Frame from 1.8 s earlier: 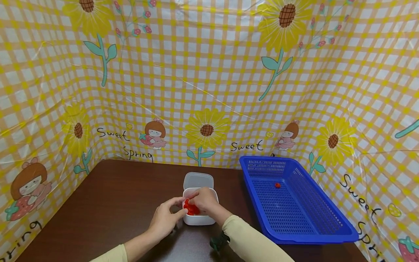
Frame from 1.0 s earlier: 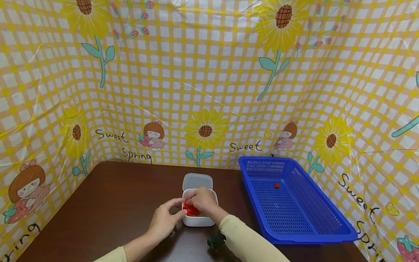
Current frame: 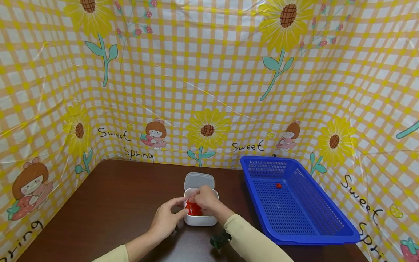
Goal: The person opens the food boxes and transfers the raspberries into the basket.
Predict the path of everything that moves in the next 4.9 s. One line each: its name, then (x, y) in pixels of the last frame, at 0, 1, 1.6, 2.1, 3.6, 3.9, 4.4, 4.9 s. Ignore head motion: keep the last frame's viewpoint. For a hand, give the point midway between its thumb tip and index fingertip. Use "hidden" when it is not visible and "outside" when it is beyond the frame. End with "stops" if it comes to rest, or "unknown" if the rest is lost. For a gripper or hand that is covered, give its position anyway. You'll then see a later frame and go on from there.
red raspberry: hidden (192, 194) (201, 184) (213, 177) (257, 166) (266, 168) (275, 175) (279, 181)
right hand: (201, 199) (204, 192) (213, 183) (224, 175) (268, 164) (277, 169) (289, 174) (296, 179)

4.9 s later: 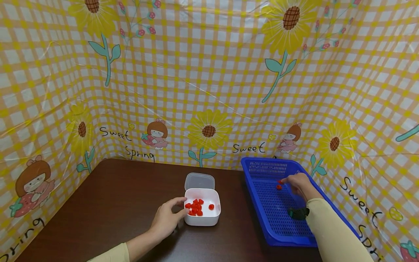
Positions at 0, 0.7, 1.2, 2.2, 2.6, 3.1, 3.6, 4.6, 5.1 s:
red raspberry: (280, 182) (282, 200) stops
right hand: (296, 181) (284, 174) (264, 168) (238, 174) (225, 180) (215, 186) (209, 192) (200, 199) (201, 203)

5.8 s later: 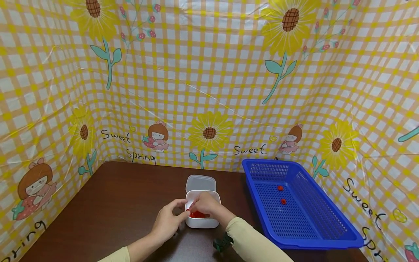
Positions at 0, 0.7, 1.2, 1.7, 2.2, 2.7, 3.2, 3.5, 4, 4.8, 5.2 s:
red raspberry: hidden hidden hidden hidden hidden (191, 205) (194, 197) (201, 190) (214, 180) (238, 173) (251, 171)
right hand: (202, 210) (201, 209) (201, 208) (202, 209) (202, 207) (203, 203) (206, 195) (213, 187) (225, 179) (250, 170) (262, 169)

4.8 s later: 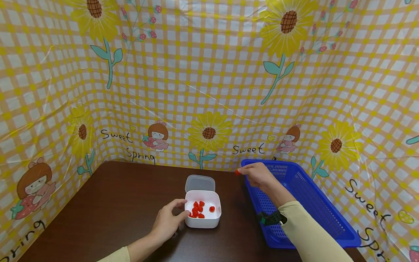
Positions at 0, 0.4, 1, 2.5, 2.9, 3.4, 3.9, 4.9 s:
red raspberry: (238, 172) (251, 171) (263, 175) (279, 206) stops
right hand: (249, 170) (261, 169) (279, 173) (269, 176) (253, 172) (234, 180) (222, 193) (214, 208)

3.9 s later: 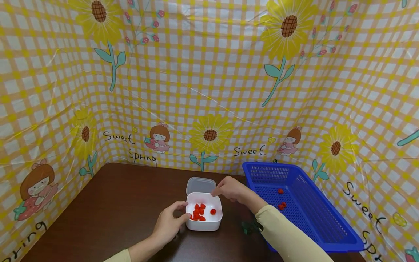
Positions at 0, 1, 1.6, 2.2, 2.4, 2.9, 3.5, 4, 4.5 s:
right hand: (224, 194) (215, 209) (213, 207) (209, 209) (208, 208) (204, 204) stops

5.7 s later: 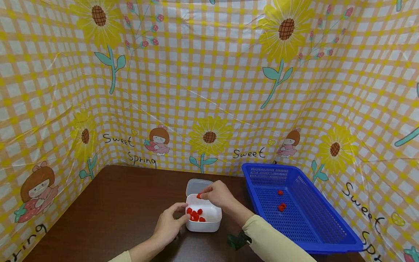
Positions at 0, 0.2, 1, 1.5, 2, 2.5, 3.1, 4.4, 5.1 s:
red raspberry: (200, 196) (204, 192) (232, 179) (252, 175) (267, 180) (274, 187) (273, 205) (273, 205) hidden
right hand: (211, 195) (216, 192) (244, 179) (263, 174) (278, 179) (285, 187) (286, 190) (243, 177) (223, 189)

